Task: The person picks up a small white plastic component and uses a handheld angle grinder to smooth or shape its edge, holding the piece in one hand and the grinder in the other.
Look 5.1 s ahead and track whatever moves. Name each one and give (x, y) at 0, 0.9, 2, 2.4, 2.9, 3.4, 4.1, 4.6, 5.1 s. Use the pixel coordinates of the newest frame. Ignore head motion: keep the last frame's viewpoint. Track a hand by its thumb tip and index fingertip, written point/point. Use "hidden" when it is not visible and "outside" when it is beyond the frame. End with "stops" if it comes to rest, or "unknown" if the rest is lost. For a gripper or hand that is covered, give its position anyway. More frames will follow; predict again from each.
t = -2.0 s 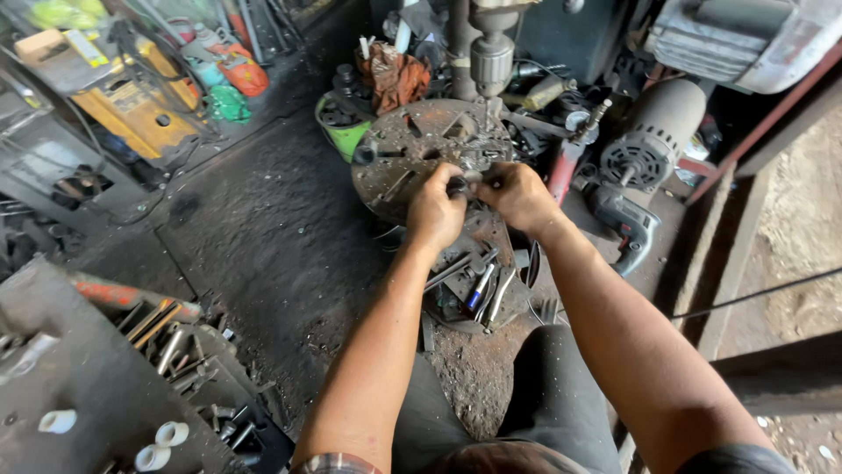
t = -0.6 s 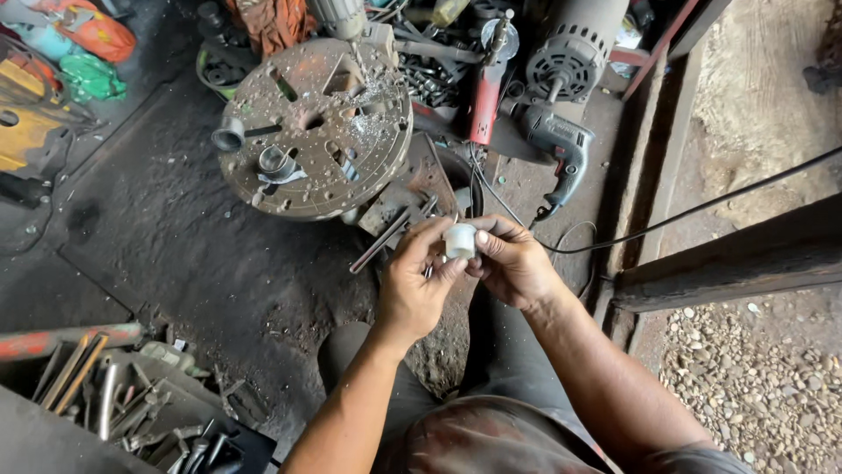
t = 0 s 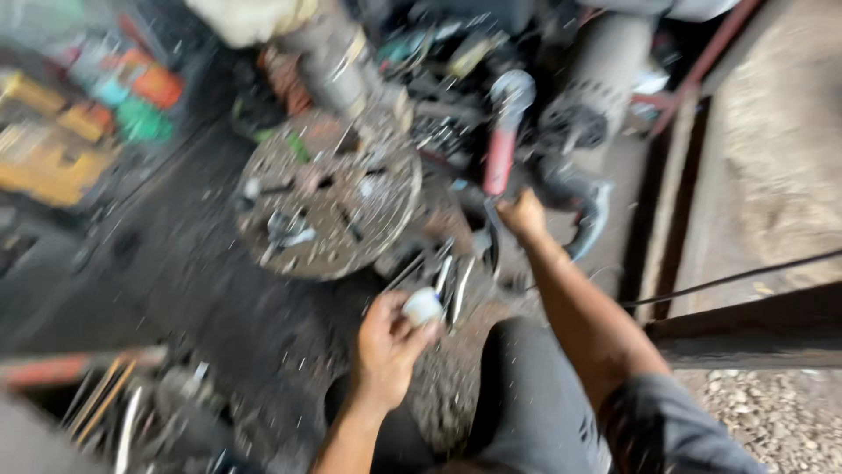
white plastic bushing: (421, 308) (377, 218) (343, 220) (348, 245) (460, 445) (468, 415) outside (401, 393) (398, 363)
red angle grinder: (503, 145) (507, 131) (563, 224) (596, 326) (511, 330) (487, 323) (609, 365) (564, 405) (527, 472)
left hand: (434, 326)/(418, 302) (381, 229)/(365, 203) (347, 228)/(343, 203) (361, 255)/(347, 230) (458, 441)/(467, 434) (457, 422)/(470, 414) outside/(449, 472) (400, 409)/(397, 391) (399, 384)/(394, 374)
right hand: (496, 202)/(518, 193) (476, 172)/(511, 165) (549, 265)/(552, 237) (582, 373)/(593, 291) (505, 290)/(509, 299) (461, 298)/(478, 295) (612, 369)/(611, 351) (590, 432)/(577, 398) outside/(531, 454)

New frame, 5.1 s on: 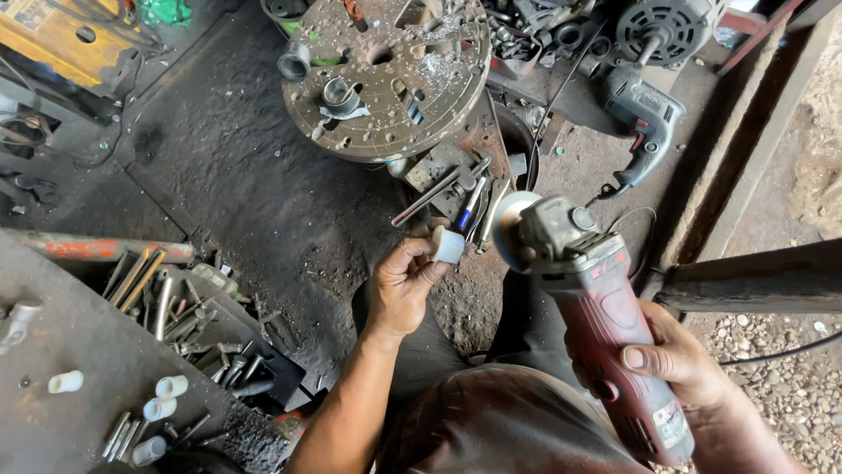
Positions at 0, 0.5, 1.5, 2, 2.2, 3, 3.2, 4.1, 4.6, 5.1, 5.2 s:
white plastic bushing: (447, 245) (457, 243) (462, 246) (463, 245) (456, 242) (465, 242) (462, 241) (466, 248) stops
left hand: (447, 266)/(443, 255) (454, 263)/(445, 252) (462, 266)/(457, 252) (463, 264)/(457, 254) (455, 262)/(449, 250) (464, 262)/(466, 249) (463, 263)/(460, 250) (473, 271)/(462, 257) stops
right hand: (631, 359)/(579, 334) (627, 359)/(576, 349) (621, 353)/(572, 329) (621, 351)/(577, 343) (630, 349)/(586, 339) (641, 364)/(592, 353) (645, 365)/(589, 351) (644, 357)/(587, 356) (643, 348)/(580, 341) (650, 347)/(587, 337) (646, 349)/(589, 349)

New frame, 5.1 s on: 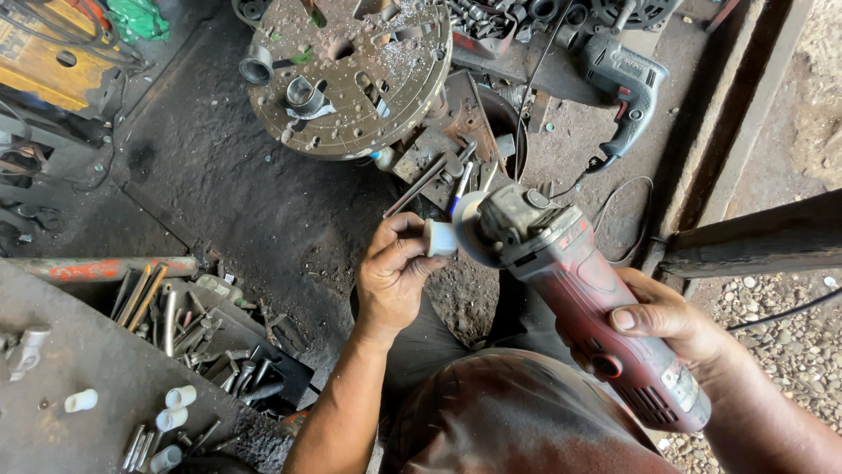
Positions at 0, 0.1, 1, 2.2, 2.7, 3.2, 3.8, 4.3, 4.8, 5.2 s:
white plastic bushing: (441, 238) (440, 240) (439, 249) (433, 240) (433, 242) (443, 254) (413, 237) (404, 234) (408, 227) (424, 231)
red angle grinder: (581, 300) (578, 302) (579, 297) (574, 303) (576, 304) (580, 297) (595, 287) (596, 300) (590, 298) (576, 304)
left hand: (444, 260)/(438, 246) (447, 261)/(441, 247) (441, 266)/(437, 255) (435, 260)/(429, 249) (437, 262)/(430, 251) (443, 271)/(434, 264) (410, 260)/(412, 241) (405, 259)/(411, 238) (405, 249)/(420, 245) (424, 254)/(425, 240)
right hand: (620, 322)/(566, 316) (615, 324)/(566, 328) (613, 312)/(560, 305) (609, 320)/(556, 320) (610, 322)/(555, 325) (616, 303)/(562, 297) (633, 303)/(576, 284) (630, 331)/(582, 336) (619, 331)/(581, 341) (611, 332)/(559, 321)

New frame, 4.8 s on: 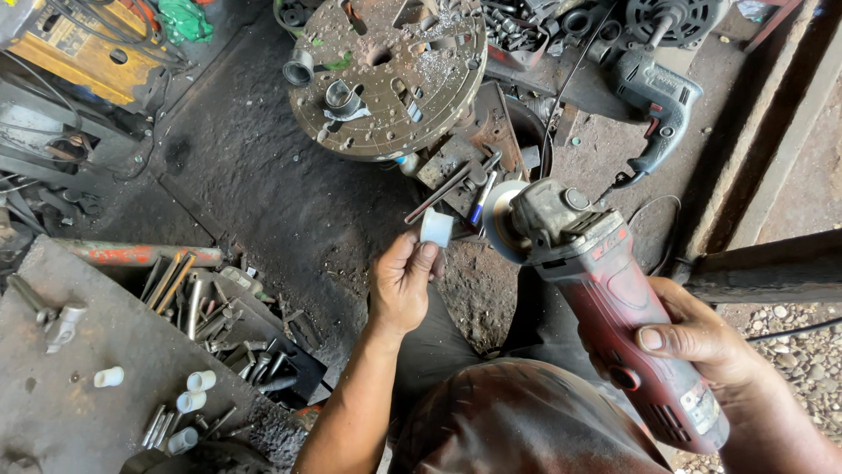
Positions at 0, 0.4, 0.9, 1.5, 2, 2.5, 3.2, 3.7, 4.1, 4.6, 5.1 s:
white plastic bushing: (435, 228) (450, 233) (455, 237) (460, 241) (458, 238) (462, 242) (465, 242) (462, 229) (462, 232) (466, 236) (469, 234)
red angle grinder: (616, 307) (600, 313) (596, 312) (596, 304) (605, 310) stops
left hand: (431, 249)/(446, 247) (450, 255)/(451, 242) (460, 257)/(460, 240) (462, 261)/(460, 245) (461, 258)/(459, 242) (462, 261)/(462, 242) (469, 259)/(467, 245) (460, 256)/(466, 243) (458, 254)/(464, 250) (465, 255)/(465, 244) (470, 258)/(466, 247)
right hand: (645, 340)/(604, 350) (636, 341)/(582, 330) (630, 338)/(580, 343) (635, 326)/(579, 319) (642, 334)/(584, 335) (642, 330)/(589, 331) (634, 338)/(587, 330) (646, 334)/(599, 342) (640, 336)/(594, 330) stops

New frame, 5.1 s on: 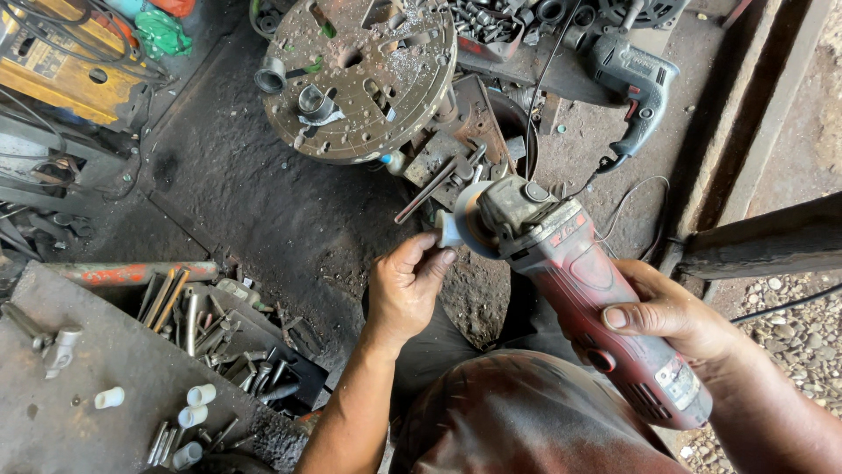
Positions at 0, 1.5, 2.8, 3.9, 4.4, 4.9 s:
red angle grinder: (581, 294) (607, 287) (592, 287) (594, 290) stops
right hand: (611, 321)/(573, 318) (637, 315)/(599, 326) (623, 313)/(582, 314) (628, 311)/(581, 316) (630, 304)/(576, 302) (631, 318)/(586, 323)

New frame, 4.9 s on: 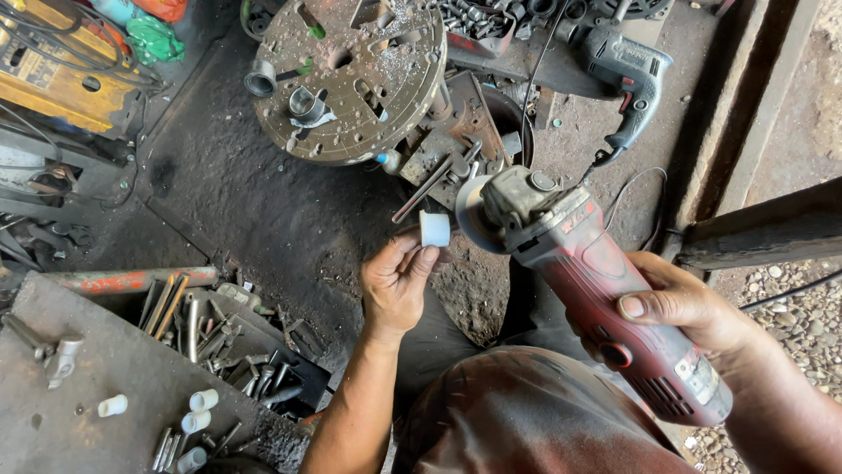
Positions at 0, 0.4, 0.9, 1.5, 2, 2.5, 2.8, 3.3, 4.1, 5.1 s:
white plastic bushing: (434, 229) (439, 231) (446, 240) (414, 226) (419, 220) (434, 229) (437, 232) (443, 234) (417, 234) (424, 227)
red angle grinder: (595, 284) (584, 292) (589, 281) (609, 267) (597, 285) (585, 297) (582, 295) (588, 285) (599, 275) (584, 296)
left hand: (433, 252)/(436, 231) (443, 253)/(443, 236) (445, 261)/(446, 243) (407, 247)/(406, 239) (415, 245)/(424, 241) (433, 253)/(434, 240) (438, 252)/(437, 240) (440, 256)/(439, 244) (407, 257)/(421, 242) (423, 253)/(430, 238)
right hand: (627, 312)/(583, 318) (613, 318)/(572, 320) (620, 299)/(572, 304) (643, 289)/(588, 291) (629, 315)/(586, 328) (611, 326)/(575, 329) (609, 324)/(568, 314) (614, 311)/(575, 316) (628, 289)/(578, 283) (608, 328)/(570, 328)

